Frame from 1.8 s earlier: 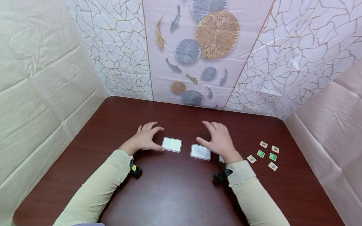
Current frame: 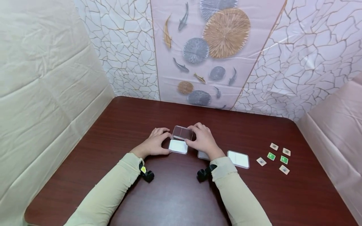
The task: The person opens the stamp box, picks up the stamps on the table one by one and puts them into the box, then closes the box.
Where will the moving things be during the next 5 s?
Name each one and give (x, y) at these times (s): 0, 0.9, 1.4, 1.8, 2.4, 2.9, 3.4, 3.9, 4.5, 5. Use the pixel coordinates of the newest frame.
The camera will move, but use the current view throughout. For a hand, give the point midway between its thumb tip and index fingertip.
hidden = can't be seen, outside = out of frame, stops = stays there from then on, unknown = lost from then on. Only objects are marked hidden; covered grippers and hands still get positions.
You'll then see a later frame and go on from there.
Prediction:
clear plastic box lid: (205, 154) (205, 154) (205, 154) (205, 154) (209, 153) (208, 152) (208, 152) (208, 151) (216, 137) (207, 135)
left hand: (175, 144) (175, 145) (176, 142) (189, 145) (208, 151) (206, 152) stops
right hand: (190, 134) (188, 130) (200, 129) (214, 145) (216, 154) (214, 152) (214, 153) (214, 153) (221, 139) (214, 135)

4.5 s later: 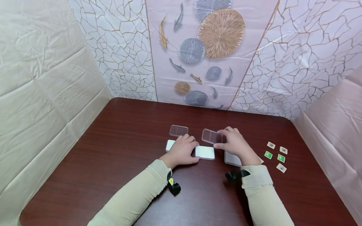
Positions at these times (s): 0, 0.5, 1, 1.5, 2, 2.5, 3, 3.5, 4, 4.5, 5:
clear plastic box lid: (212, 137) (204, 135) stops
clear plastic box lid: (234, 159) (234, 159) (234, 159) (234, 159) (234, 159) (236, 157) (236, 152) (234, 139) stops
left hand: (202, 151) (202, 151) (202, 151) (202, 150) (211, 150) (221, 153) (221, 153) (221, 153) (221, 153) (227, 154) (229, 156)
right hand: (218, 139) (211, 135) (211, 134) (213, 133) (236, 152) (236, 157) (237, 152) (236, 139) (235, 136) (272, 136) (274, 143)

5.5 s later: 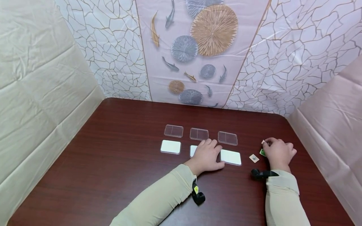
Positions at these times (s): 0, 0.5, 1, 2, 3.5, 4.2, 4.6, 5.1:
beige postage stamp: (265, 143) (266, 140) (257, 140) (227, 154) stops
right hand: (268, 141) (270, 139) (261, 138) (229, 150) (259, 141) (280, 144) (280, 145) (284, 146)

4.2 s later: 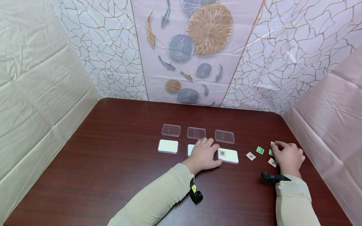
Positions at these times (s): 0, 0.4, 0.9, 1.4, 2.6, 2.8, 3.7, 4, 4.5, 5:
beige postage stamp: (274, 144) (274, 144) (276, 145) (278, 144) (233, 154) stops
left hand: (222, 153) (223, 153) (222, 153) (222, 153) (222, 153) (222, 153) (221, 152) (211, 150) (195, 148) (194, 148)
right hand: (276, 142) (276, 143) (280, 143) (282, 141) (238, 152) (238, 152) (240, 151) (256, 146) (263, 148) (261, 149)

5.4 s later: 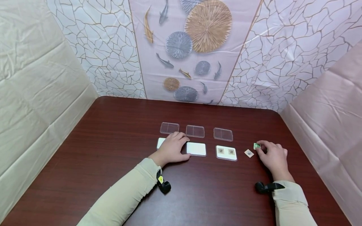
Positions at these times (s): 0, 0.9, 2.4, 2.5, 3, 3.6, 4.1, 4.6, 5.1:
green postage stamp: (257, 146) (238, 139) (192, 147) stops
right hand: (260, 145) (243, 137) (197, 144) (196, 144) (194, 145) (196, 144) (246, 137) (275, 145) (272, 148)

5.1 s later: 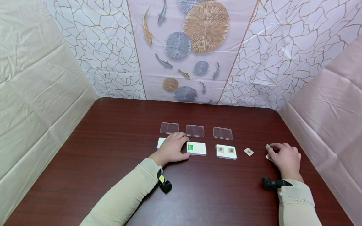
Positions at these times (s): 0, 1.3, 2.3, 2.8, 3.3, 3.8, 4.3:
green postage stamp: (269, 147) (237, 139) (201, 147) stops
left hand: (193, 146) (193, 147) (192, 146) (193, 146) (187, 144) (169, 143) (166, 143)
right hand: (271, 146) (244, 136) (205, 145) (204, 146) (223, 140) (252, 146) (252, 151)

